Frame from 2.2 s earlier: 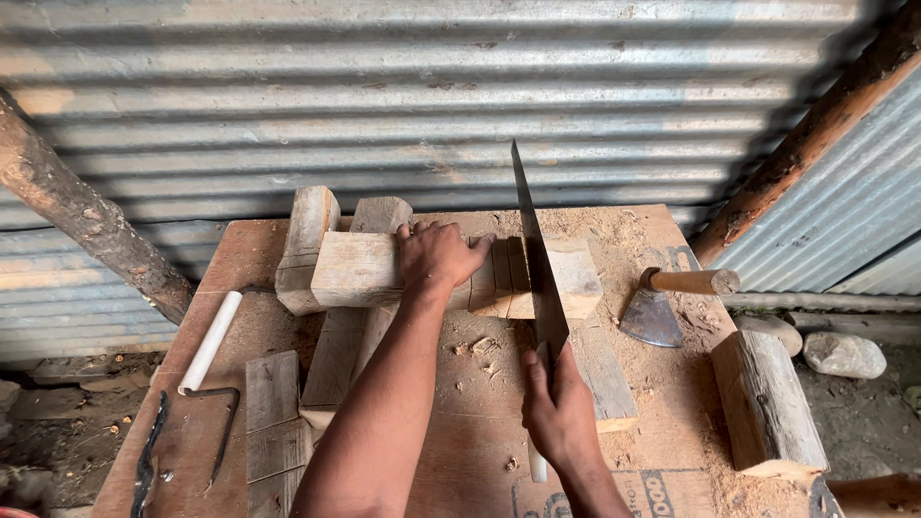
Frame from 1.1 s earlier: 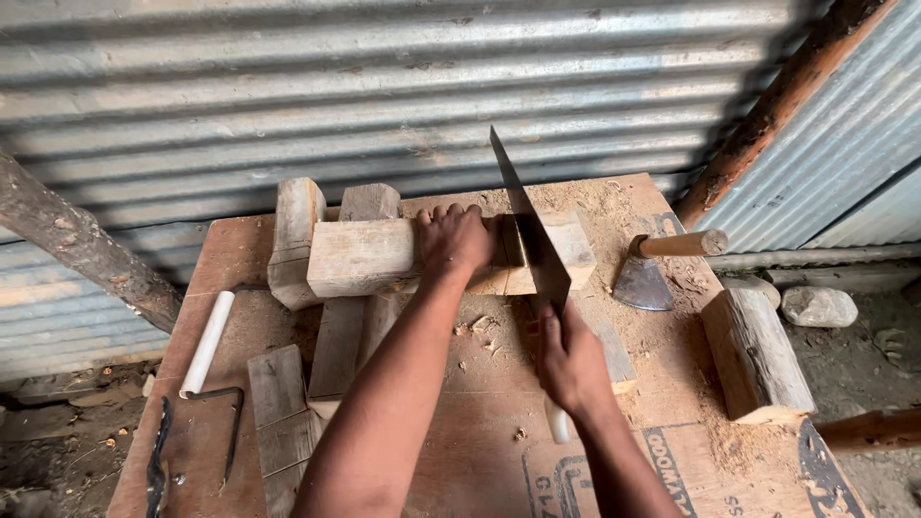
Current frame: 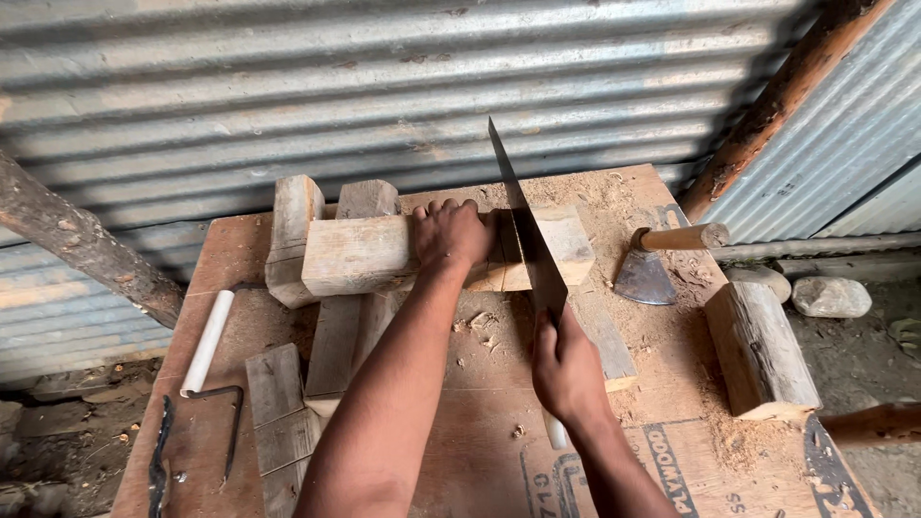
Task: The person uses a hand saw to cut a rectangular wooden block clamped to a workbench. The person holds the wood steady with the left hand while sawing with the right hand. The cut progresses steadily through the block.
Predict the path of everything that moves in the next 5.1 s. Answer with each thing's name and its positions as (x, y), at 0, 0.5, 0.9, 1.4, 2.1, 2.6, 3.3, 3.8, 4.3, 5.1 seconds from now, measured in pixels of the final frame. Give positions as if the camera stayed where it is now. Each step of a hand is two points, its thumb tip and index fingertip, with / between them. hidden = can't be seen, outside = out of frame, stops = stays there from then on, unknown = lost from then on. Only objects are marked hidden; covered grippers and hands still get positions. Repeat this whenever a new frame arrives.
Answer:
hand saw with white handle: (541, 266) (544, 274) (550, 284) (553, 308) (550, 296) (553, 308) (546, 280) (549, 291) (553, 304) (546, 280)
right hand: (552, 327)/(545, 337) (556, 336)/(546, 345) (559, 356)/(547, 361) (564, 378)/(550, 404) (557, 366)/(538, 380) (564, 377)/(545, 411) (555, 341)/(541, 375) (554, 358)/(542, 387) (563, 372)/(548, 406) (552, 340)/(544, 368)

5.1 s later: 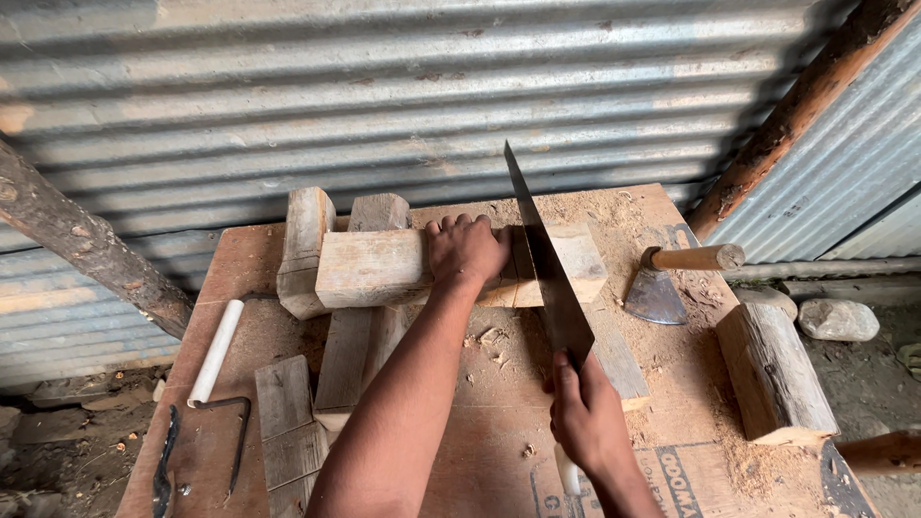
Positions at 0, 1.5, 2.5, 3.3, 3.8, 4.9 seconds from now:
hand saw with white handle: (558, 299) (561, 299) (563, 326) (558, 288) (555, 285) (556, 299)
left hand: (508, 229)/(487, 236) (466, 236)/(444, 227) (468, 232)/(443, 235) stops
right hand: (564, 361)/(555, 389) (554, 368)/(561, 352) (566, 403)/(566, 402) (557, 357)/(558, 333) (552, 350)/(555, 345) (554, 370)/(563, 350)

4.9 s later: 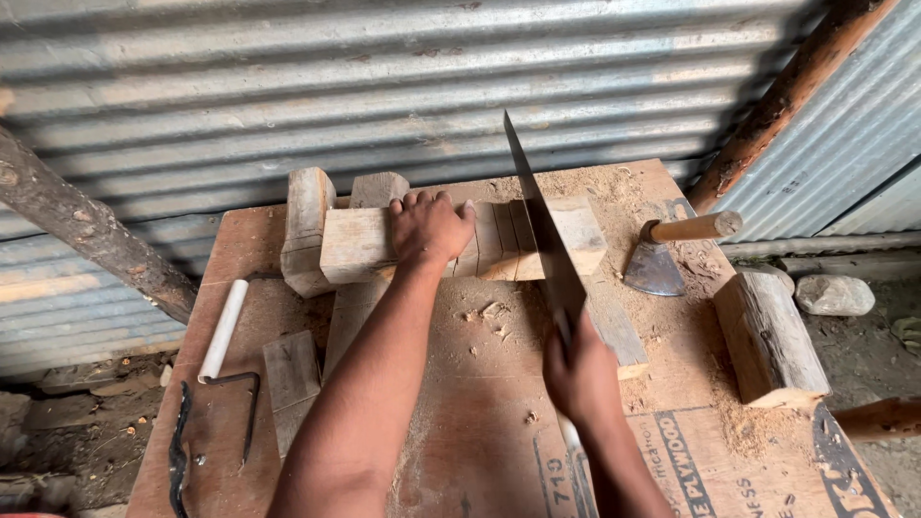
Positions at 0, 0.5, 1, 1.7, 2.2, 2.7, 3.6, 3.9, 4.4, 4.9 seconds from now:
hand saw with white handle: (557, 266) (566, 280) (554, 259) (553, 257) (557, 259) (565, 295) (554, 257) (563, 297) (563, 278) (552, 255)
right hand: (556, 334)/(565, 316) (560, 349)/(567, 343) (546, 324)/(554, 327) (544, 314)/(551, 315) (547, 314)/(554, 318) (560, 379)/(564, 374) (552, 318)/(556, 298) (559, 379)/(568, 355) (559, 355)/(566, 344) (548, 319)/(556, 311)

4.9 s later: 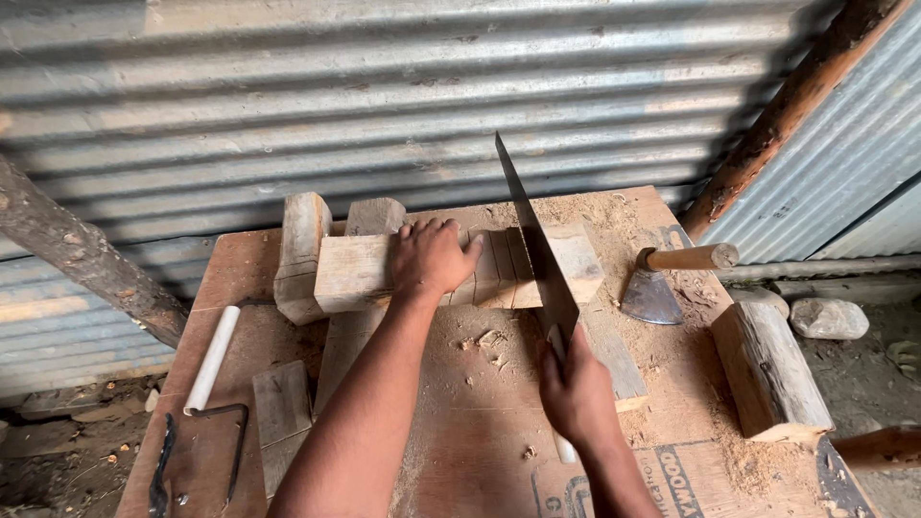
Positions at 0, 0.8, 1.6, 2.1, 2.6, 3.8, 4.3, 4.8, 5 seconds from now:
hand saw with white handle: (551, 285) (553, 284) (568, 305) (572, 327) (555, 289) (553, 288) (595, 275) (572, 291) (556, 297)
right hand: (548, 351)/(556, 342) (546, 347)/(556, 335) (563, 374)/(567, 353) (571, 402)/(575, 386) (550, 361)/(558, 337) (539, 364)/(540, 352) (562, 378)/(549, 359) (565, 370)/(568, 354) (554, 368)/(560, 357)

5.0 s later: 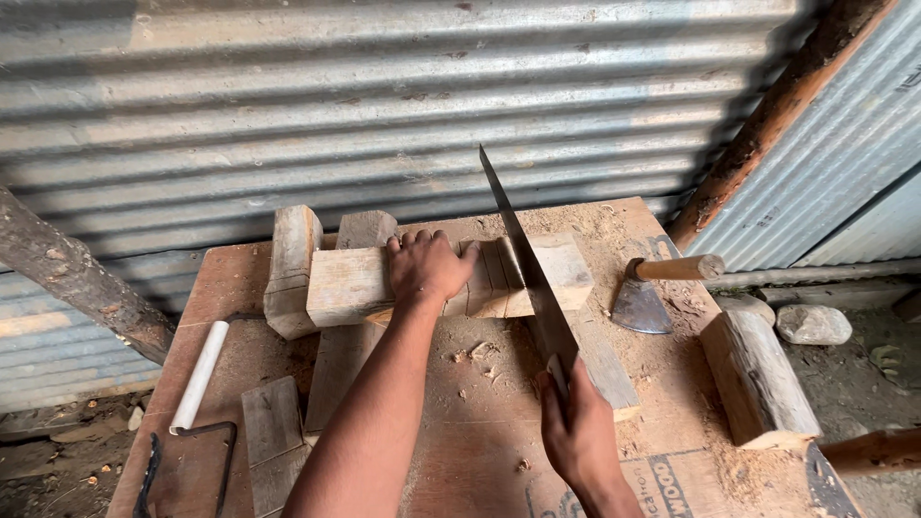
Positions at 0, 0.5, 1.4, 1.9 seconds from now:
hand saw with white handle: (545, 309) (555, 324) (548, 305) (541, 288)
right hand: (544, 380)/(550, 369) (556, 399)/(558, 373) (550, 378)/(555, 353) (536, 358)/(542, 338)

